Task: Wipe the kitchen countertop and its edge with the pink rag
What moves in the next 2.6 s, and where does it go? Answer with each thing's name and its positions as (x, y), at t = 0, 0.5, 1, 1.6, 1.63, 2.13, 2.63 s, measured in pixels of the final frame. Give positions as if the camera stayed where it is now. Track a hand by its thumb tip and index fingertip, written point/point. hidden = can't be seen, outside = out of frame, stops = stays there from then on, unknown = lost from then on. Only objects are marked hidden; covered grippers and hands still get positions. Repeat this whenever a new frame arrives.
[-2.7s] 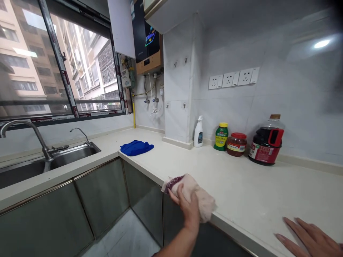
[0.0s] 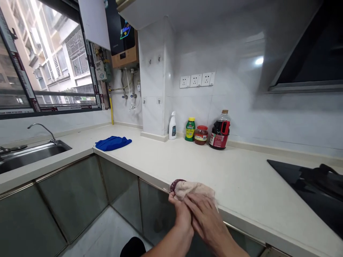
pink rag with purple trim: (192, 192) (179, 188) (182, 188) (300, 244) (300, 244) (191, 190) (259, 223)
left hand: (191, 190)/(184, 191) (163, 177)/(163, 174) (169, 166)/(170, 170) (193, 172)/(193, 177) (192, 172)/(193, 176) (187, 165)/(188, 170) (188, 168)/(187, 171)
right hand: (197, 215)/(186, 201) (172, 187)/(168, 176) (179, 190)/(174, 182) (287, 253)/(284, 233) (290, 254)/(288, 234) (183, 190)/(181, 183) (261, 233)/(256, 219)

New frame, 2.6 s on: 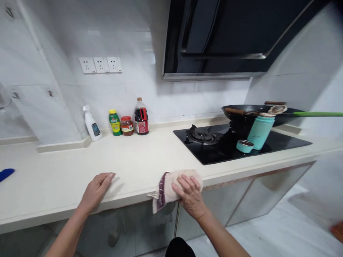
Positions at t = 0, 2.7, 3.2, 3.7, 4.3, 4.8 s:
pink rag with purple trim: (174, 187) (183, 199) (170, 206) (155, 213) (210, 215) (197, 176)
left hand: (112, 176)/(115, 177) (120, 178)/(120, 179) (117, 178)/(119, 180) stops
right hand: (177, 193)/(172, 187) (183, 196)/(193, 189) unknown

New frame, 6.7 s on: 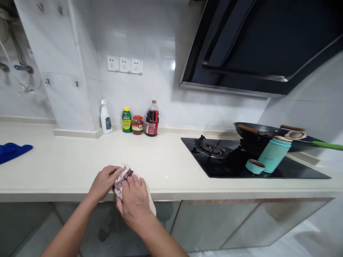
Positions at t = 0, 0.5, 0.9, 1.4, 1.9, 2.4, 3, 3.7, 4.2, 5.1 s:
pink rag with purple trim: (130, 186) (189, 180) (146, 172) (132, 192) (222, 190) (227, 176) (194, 160) (167, 144) (126, 160) (158, 152)
left hand: (122, 169)/(123, 171) (124, 171)/(125, 173) (120, 168)/(121, 170) (116, 165)/(118, 169) (118, 166)/(119, 170) (119, 168)/(119, 170) (123, 172)/(122, 172) (124, 174)/(125, 171) (120, 171)/(121, 170) (120, 169)/(121, 170)
right hand: (121, 198)/(123, 183) (185, 172)/(182, 165) (142, 170)/(142, 160) (136, 200)/(127, 191) (222, 198)/(219, 186) (222, 164)/(225, 164) (189, 154)/(189, 150) (163, 141)/(165, 139) (120, 162)/(118, 153) (153, 150)/(156, 146)

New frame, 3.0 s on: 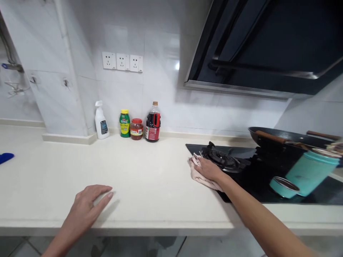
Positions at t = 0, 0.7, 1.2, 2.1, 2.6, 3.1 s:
pink rag with purple trim: (202, 173) (169, 151) (119, 174) (159, 163) (137, 199) (197, 203)
left hand: (111, 195)/(111, 193) (112, 197)/(114, 192) (107, 194)/(109, 190) (106, 191)/(109, 191) (99, 190)/(103, 187) (105, 194)/(108, 195)
right hand: (195, 166)/(195, 160) (165, 148)/(167, 146) (111, 177)/(111, 165) (153, 160)/(156, 155) (132, 200)/(130, 183) (195, 209)/(196, 193)

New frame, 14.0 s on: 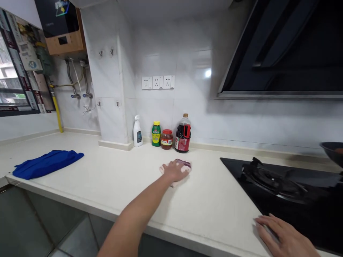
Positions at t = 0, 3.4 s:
pink rag with purple trim: (178, 169) (171, 227)
left hand: (190, 172)/(185, 165) (158, 244)/(168, 241)

